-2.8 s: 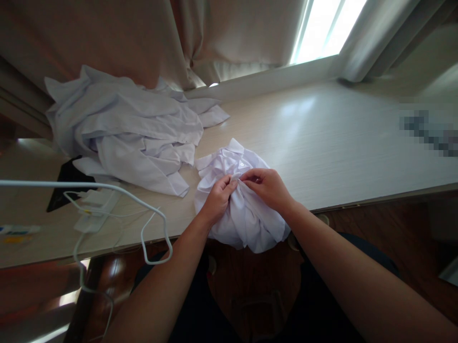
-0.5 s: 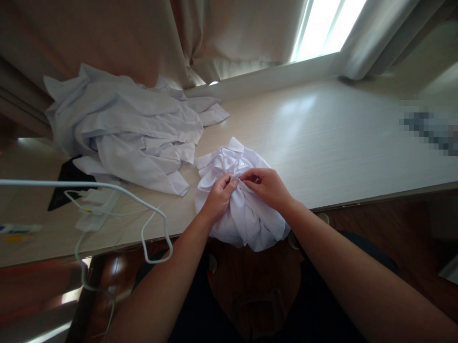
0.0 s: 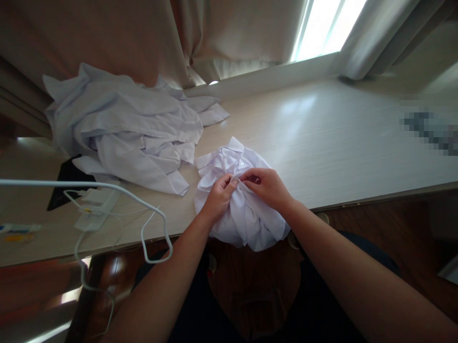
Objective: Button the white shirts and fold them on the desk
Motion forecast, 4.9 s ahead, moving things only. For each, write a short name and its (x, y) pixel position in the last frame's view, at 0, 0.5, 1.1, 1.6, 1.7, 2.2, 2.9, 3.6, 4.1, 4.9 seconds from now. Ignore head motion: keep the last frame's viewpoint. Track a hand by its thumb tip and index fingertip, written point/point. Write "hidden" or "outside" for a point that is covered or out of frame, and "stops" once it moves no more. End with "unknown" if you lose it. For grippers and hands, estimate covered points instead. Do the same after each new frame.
left hand: (240, 180)/(243, 183) (240, 181)/(242, 184) (242, 184)/(242, 188) (242, 183)/(245, 185) (242, 184)/(245, 185) (240, 183)/(246, 183) (233, 180)/(234, 182) (230, 177)/(232, 180) (206, 167)/(210, 167) (212, 172)/(202, 159)
right hand: (244, 182)/(240, 181) (244, 182)/(241, 182) (246, 184)/(242, 183) (245, 188)/(242, 187) (245, 189)/(242, 187) (246, 190)/(243, 187) (242, 184)/(246, 192) (241, 190)/(244, 194) (256, 171)/(259, 179) (258, 178)/(262, 183)

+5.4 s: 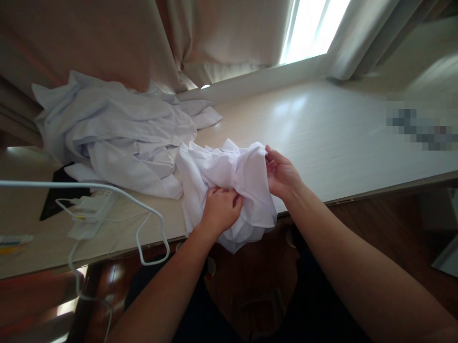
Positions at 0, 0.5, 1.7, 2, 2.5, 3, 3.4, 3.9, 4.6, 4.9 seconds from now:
white button-up shirt: (226, 187) (224, 189) (229, 192) (230, 192) (227, 191) (221, 194) (217, 195) (219, 195) stops
right hand: (267, 147)/(261, 151) (268, 143)/(250, 150) (258, 166)/(252, 166) (277, 144)/(266, 148) (263, 152)/(256, 154) (247, 157)/(236, 181) (227, 189)/(225, 177) (229, 183)/(226, 180) (229, 183)/(227, 181) (230, 188)/(227, 188)

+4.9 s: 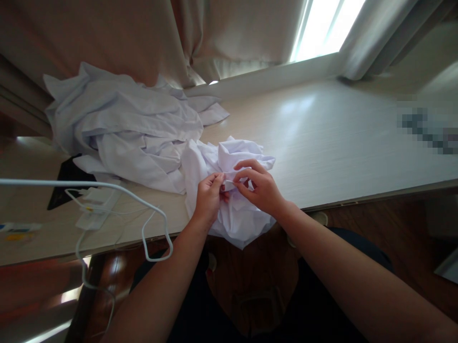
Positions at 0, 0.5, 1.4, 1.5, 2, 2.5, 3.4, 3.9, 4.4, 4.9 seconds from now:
left hand: (225, 174)/(228, 181) (233, 178)/(233, 180) (229, 176)/(230, 180) (227, 175)/(228, 178) (220, 172)/(221, 175) (230, 177)/(232, 177) (236, 181)/(236, 176) (237, 182)/(237, 177) stops
right hand: (239, 184)/(236, 183) (241, 179)/(240, 176) (240, 181)/(235, 178) (240, 180)/(236, 179) (242, 181)/(236, 180) (238, 181)/(235, 179) (242, 178)/(241, 175) stops

